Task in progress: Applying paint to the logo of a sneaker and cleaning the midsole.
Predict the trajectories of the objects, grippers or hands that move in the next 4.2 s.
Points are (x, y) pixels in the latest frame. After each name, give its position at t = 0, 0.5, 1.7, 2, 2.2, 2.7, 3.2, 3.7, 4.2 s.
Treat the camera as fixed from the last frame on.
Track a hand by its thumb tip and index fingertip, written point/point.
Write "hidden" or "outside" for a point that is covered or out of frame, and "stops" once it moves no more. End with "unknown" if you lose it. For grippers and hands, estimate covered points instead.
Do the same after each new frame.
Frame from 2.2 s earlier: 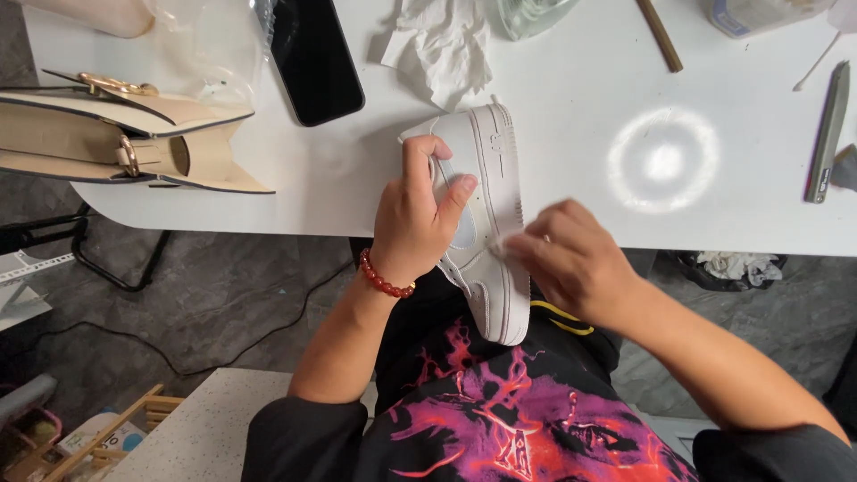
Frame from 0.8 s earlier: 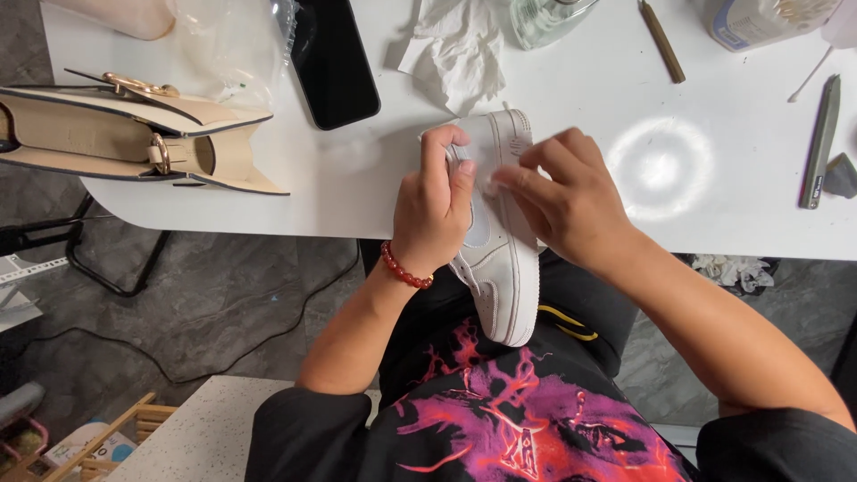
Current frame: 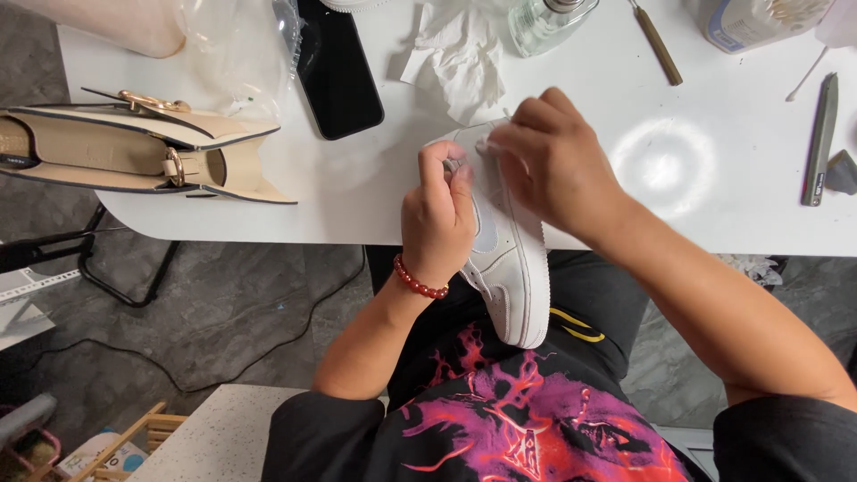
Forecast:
white sneaker with pale blue logo: (501, 233) (502, 228) (505, 227) (507, 226) (501, 225) (511, 212) (515, 210) (513, 209) (506, 206)
small white cotton wad: (483, 146) (494, 168) (517, 229) (504, 144) (517, 237) (535, 241) (529, 198) (522, 251) (539, 221)
left hand: (465, 168)/(459, 149) (463, 161)/(455, 149) (463, 160)/(452, 151) (462, 156)/(453, 144) (459, 153)/(448, 140) (499, 122)/(490, 109) (505, 119)/(498, 110) (502, 121)/(488, 107) (519, 318)/(489, 283)
right hand: (505, 155)/(492, 146) (508, 177)/(501, 168) (536, 242)/(523, 224) (526, 148)/(515, 135) (534, 252)/(520, 231) (553, 249)/(543, 248) (551, 209)/(536, 199) (539, 255)/(532, 242) (561, 236)/(553, 220)

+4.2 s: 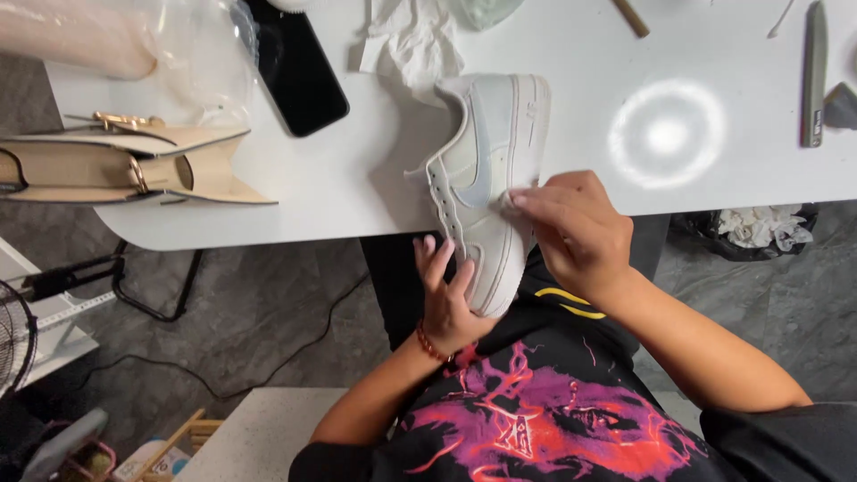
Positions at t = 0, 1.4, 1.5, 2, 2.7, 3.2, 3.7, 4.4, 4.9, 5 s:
white sneaker with pale blue logo: (485, 191) (501, 193) (498, 203) (507, 215) (540, 211) (511, 209) (479, 206) (457, 211) (458, 214) (454, 217)
small white cotton wad: (509, 202) (546, 221) (527, 260) (546, 267) (538, 339) (555, 268) (513, 250) (509, 184) (528, 134) (512, 170)
left hand: (510, 302)/(471, 268) (498, 297)/(490, 273) (496, 298)/(485, 273) (501, 310)/(506, 274) (568, 322)/(580, 273) (509, 298)/(532, 271) (450, 312)/(452, 296) (424, 313)/(408, 303) (429, 317)/(407, 308) (431, 314)/(408, 306)
right hand: (535, 216)/(519, 199) (571, 249)/(544, 242) (565, 265)/(540, 255) (557, 291)/(544, 292) (569, 339)/(565, 337) (563, 295)/(552, 292) (544, 260)/(535, 242) (535, 226)/(520, 192) (547, 188)/(527, 143) (541, 223)/(521, 169)

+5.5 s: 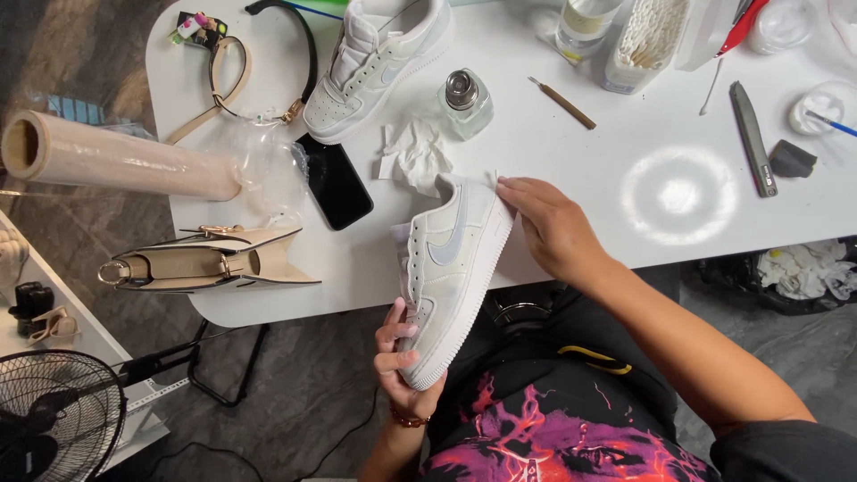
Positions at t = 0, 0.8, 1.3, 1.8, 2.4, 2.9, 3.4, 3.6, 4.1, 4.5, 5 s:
white sneaker with pale blue logo: (453, 274) (470, 291) (464, 291) (500, 265) (521, 245) (517, 241) (526, 252) (522, 266) (525, 273) (542, 283) (513, 279)
small white cotton wad: (499, 185) (498, 213) (475, 210) (540, 189) (559, 172) (522, 180) (535, 168) (540, 163) (555, 149) (616, 342) (518, 340)
left hand: (441, 363)/(415, 358) (487, 365)/(443, 296) (483, 366)/(444, 295) (464, 296)/(433, 271) (494, 313)/(476, 232) (505, 302)/(475, 224) (521, 317)/(480, 236) (505, 221)/(483, 179) (521, 221)/(510, 179) (538, 333)/(487, 308) (536, 349)/(491, 350)
right hand: (524, 213)/(498, 187) (526, 231)/(502, 211) (501, 216)/(477, 204) (560, 214)/(536, 186) (575, 185)/(557, 170) (557, 202)/(534, 183) (556, 181)/(538, 162) (547, 191)/(527, 176) (576, 153)/(568, 134) (650, 345)/(671, 347) (550, 383)/(523, 367)

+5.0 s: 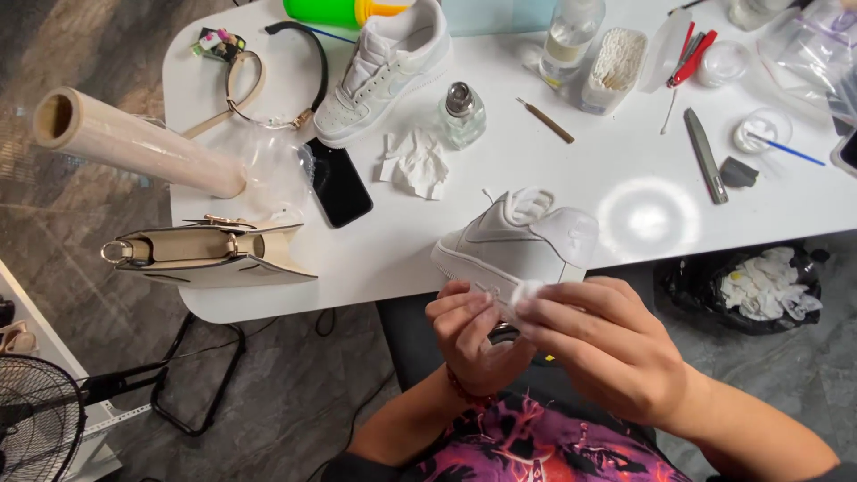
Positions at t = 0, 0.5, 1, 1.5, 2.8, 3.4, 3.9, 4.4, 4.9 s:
white sneaker with pale blue logo: (520, 252) (462, 253) (416, 275) (426, 274) (429, 272) (426, 267) (416, 273) (423, 270) (416, 271)
small white cotton wad: (525, 296) (490, 302) (433, 299) (440, 327) hidden (455, 290) (442, 283) (445, 318) (447, 254)
left hand: (537, 321)/(497, 313) (504, 305)/(420, 306) (465, 324)/(406, 309) (465, 335)/(422, 308) (479, 337)/(441, 306) (454, 311)/(405, 298) (451, 313)/(374, 313) (436, 314)/(389, 322) (442, 331)/(372, 325)
right hand: (553, 340)/(530, 317) (503, 309)/(505, 309) (457, 317)/(450, 303) (488, 347)/(457, 332) (480, 360)/(458, 330) (464, 305)/(467, 281) (464, 310)/(444, 282) (477, 335)/(450, 317) (475, 272)/(452, 256)

